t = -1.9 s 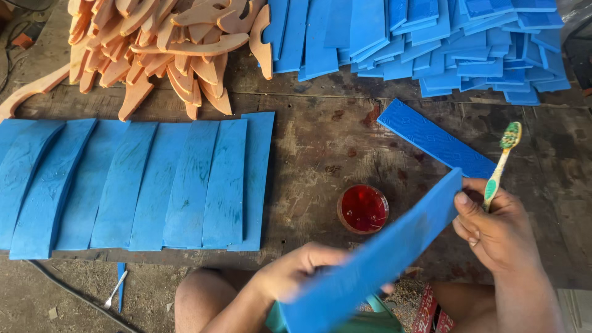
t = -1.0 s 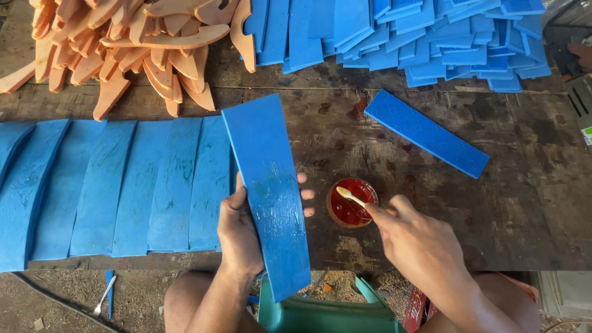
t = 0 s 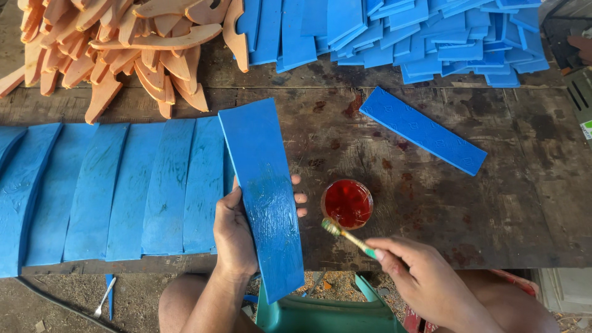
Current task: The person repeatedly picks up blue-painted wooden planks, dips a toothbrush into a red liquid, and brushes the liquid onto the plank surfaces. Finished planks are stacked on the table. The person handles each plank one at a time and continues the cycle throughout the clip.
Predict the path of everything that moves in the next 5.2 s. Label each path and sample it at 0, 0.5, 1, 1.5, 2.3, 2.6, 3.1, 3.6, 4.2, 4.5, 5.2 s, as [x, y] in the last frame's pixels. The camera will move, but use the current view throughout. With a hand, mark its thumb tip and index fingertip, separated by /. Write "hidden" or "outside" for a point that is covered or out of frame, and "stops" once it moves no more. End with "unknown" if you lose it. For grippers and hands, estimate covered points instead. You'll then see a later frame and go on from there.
green and cream toothbrush: [356, 241] [429, 199] [355, 203] [399, 174] [411, 171] [371, 216] [365, 218] [344, 247] [389, 201] [363, 229] [368, 236]
blue plank: [266, 197] [298, 221] [329, 243] [339, 246] [333, 238] [327, 240] [326, 239] [326, 240] [322, 237] [325, 239] [327, 239]
left hand: [235, 186]/[270, 163] [261, 188]/[301, 174] [278, 225]/[328, 199] [286, 240]/[335, 202] [291, 245]/[319, 193] [270, 239]/[317, 196] [268, 233]/[318, 193] [267, 232]/[315, 194] [255, 231]/[311, 191] [265, 248]/[320, 199] [268, 256]/[318, 201]
right hand: [377, 257]/[365, 241] [450, 226]/[440, 199] [380, 226]/[367, 209] [419, 202]/[416, 177] [417, 211]/[419, 183] [397, 242]/[380, 218] [389, 243]/[375, 224] [379, 263]/[360, 244] [419, 227]/[411, 207] [391, 251]/[370, 230] [400, 263]/[381, 236]

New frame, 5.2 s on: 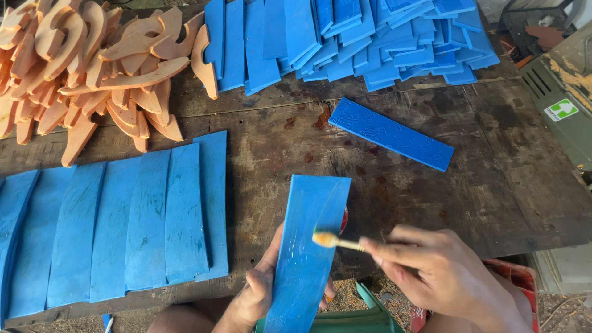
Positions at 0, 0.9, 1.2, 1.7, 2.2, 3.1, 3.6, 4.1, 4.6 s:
green and cream toothbrush: [348, 244] [340, 255] [335, 255] [337, 252] [324, 279] [396, 156] [410, 169] [447, 158] [449, 152]
blue plank: [307, 253] [301, 254] [296, 248] [300, 250] [287, 245] [320, 256] [352, 260] [233, 228] [28, 244]
left hand: [246, 277]/[298, 215] [228, 246]/[300, 206] [225, 240]/[289, 201] [231, 248]/[294, 203] [227, 219]/[287, 207] [254, 264]/[317, 219] [302, 294]/[338, 246] [243, 305]/[204, 253] [81, 241]/[21, 256]
right hand: [382, 266]/[360, 242] [370, 258]/[347, 249] [369, 267]/[348, 251] [370, 263]/[351, 251] [357, 287]/[332, 272] [411, 180]/[409, 156] [416, 254]/[362, 182] [440, 198]/[415, 147] [431, 191]/[427, 144]

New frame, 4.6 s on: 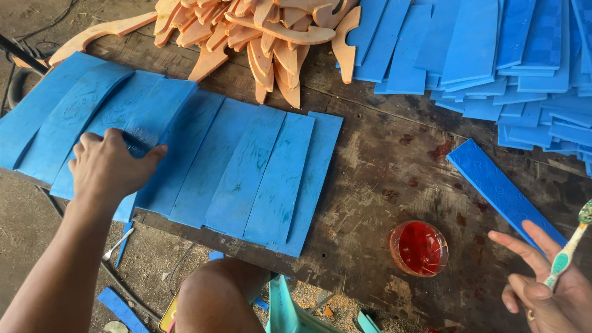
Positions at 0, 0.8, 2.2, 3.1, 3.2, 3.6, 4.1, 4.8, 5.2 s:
green and cream toothbrush: [569, 248] [567, 251] [552, 262] [568, 258] outside outside [418, 239] [480, 270] [410, 283]
blue plank with embossed side: [504, 194] [504, 194] [504, 194] [504, 194] [504, 194] [494, 177] [347, 177] [338, 163] [341, 163]
left hand: [167, 152]/[116, 140] [168, 163]/[139, 133] [204, 69]/[207, 57] [388, 121]/[377, 119] [463, 159]/[444, 144] [484, 195]/[513, 175] [321, 175]/[341, 171] [310, 177]/[337, 178] [315, 177]/[339, 181]
right hand: [531, 278]/[537, 226] [527, 280]/[535, 232] [507, 288]/[516, 235] [514, 271]/[539, 246] [537, 263]/[552, 248] [575, 292]/[576, 276] [442, 281]/[437, 251] [494, 310]/[496, 283] [423, 307]/[422, 289]

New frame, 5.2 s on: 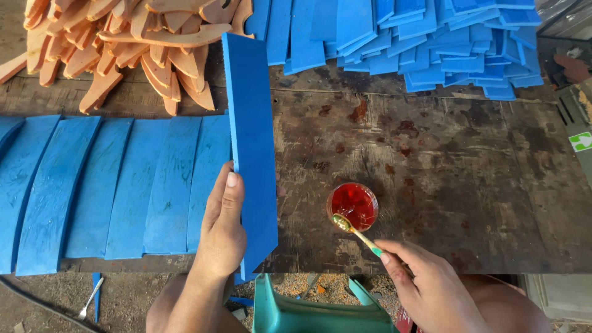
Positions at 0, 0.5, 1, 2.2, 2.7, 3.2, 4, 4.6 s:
green and cream toothbrush: [365, 240] [350, 267] [426, 179] [360, 235] [381, 204] [390, 195] [344, 249] [329, 272]
blue plank with embossed side: [252, 153] [250, 152] [277, 167] [334, 202] [338, 208] [341, 212] [326, 198] [316, 194]
left hand: [232, 174]/[264, 170] [230, 171]/[262, 169] [233, 164]/[286, 158] [261, 208]/[328, 185] [265, 213]/[330, 190] [272, 212]/[332, 190] [252, 190]/[332, 177] [259, 181]/[325, 178]
right hand: [380, 258]/[377, 242] [372, 284]/[361, 276] [456, 211]/[439, 187] [387, 247]/[373, 237] [410, 226]/[400, 211] [418, 218]/[411, 198] [369, 254]/[358, 253] [362, 275]/[347, 266]

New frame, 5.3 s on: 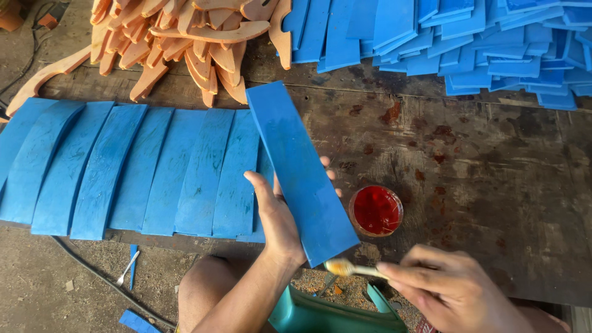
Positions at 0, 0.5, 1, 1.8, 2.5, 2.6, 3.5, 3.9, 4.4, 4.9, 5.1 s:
green and cream toothbrush: [363, 270] [338, 257] [375, 220] [367, 262] [375, 228] [358, 262] [451, 167] [381, 210] [389, 236] [385, 249] [373, 270]
blue plank with embossed side: [301, 173] [263, 166] [278, 174] [324, 181] [342, 191] [336, 188] [359, 218] [282, 172] [270, 173] [277, 172] [275, 177]
left hand: [244, 174]/[306, 152] [217, 180]/[281, 149] [215, 182]/[296, 153] [267, 176]/[340, 170] [282, 185]/[357, 181] [277, 186]/[346, 178] [319, 200]/[375, 206] [248, 177]/[301, 164] [224, 175]/[291, 162] [233, 170]/[297, 161] [232, 168]/[296, 165]
right hand: [397, 289]/[377, 267] [366, 280]/[354, 253] [398, 256]/[390, 231] [400, 284]/[381, 261] [397, 250]/[388, 232] [389, 277]/[371, 260] [468, 194]/[473, 171] [399, 233]/[393, 219] [406, 265]/[410, 253] [401, 266]/[397, 254] [403, 286]/[393, 286]

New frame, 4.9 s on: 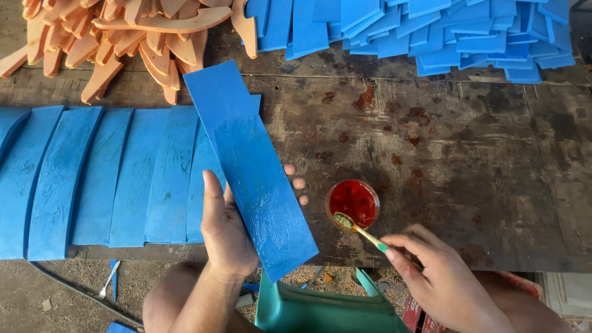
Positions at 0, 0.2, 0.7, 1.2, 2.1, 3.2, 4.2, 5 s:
green and cream toothbrush: [368, 237] [358, 259] [392, 218] [462, 195] [387, 173] [397, 184] [399, 179] [407, 186]
blue plank with embossed side: [250, 170] [248, 175] [281, 196] [290, 199] [332, 238] [338, 244] [334, 229] [336, 236]
left hand: [200, 173]/[269, 157] [200, 170]/[269, 160] [224, 177]/[287, 164] [240, 181]/[297, 166] [271, 229]/[332, 193] [287, 251]/[337, 206] [306, 254]/[333, 198] [280, 253]/[337, 203]
right hand: [385, 253]/[381, 241] [388, 272]/[379, 273] [420, 235]/[402, 222] [493, 216]/[475, 201] [407, 196]/[405, 178] [424, 209]/[424, 186] [410, 217]/[410, 187] [430, 215]/[426, 189]

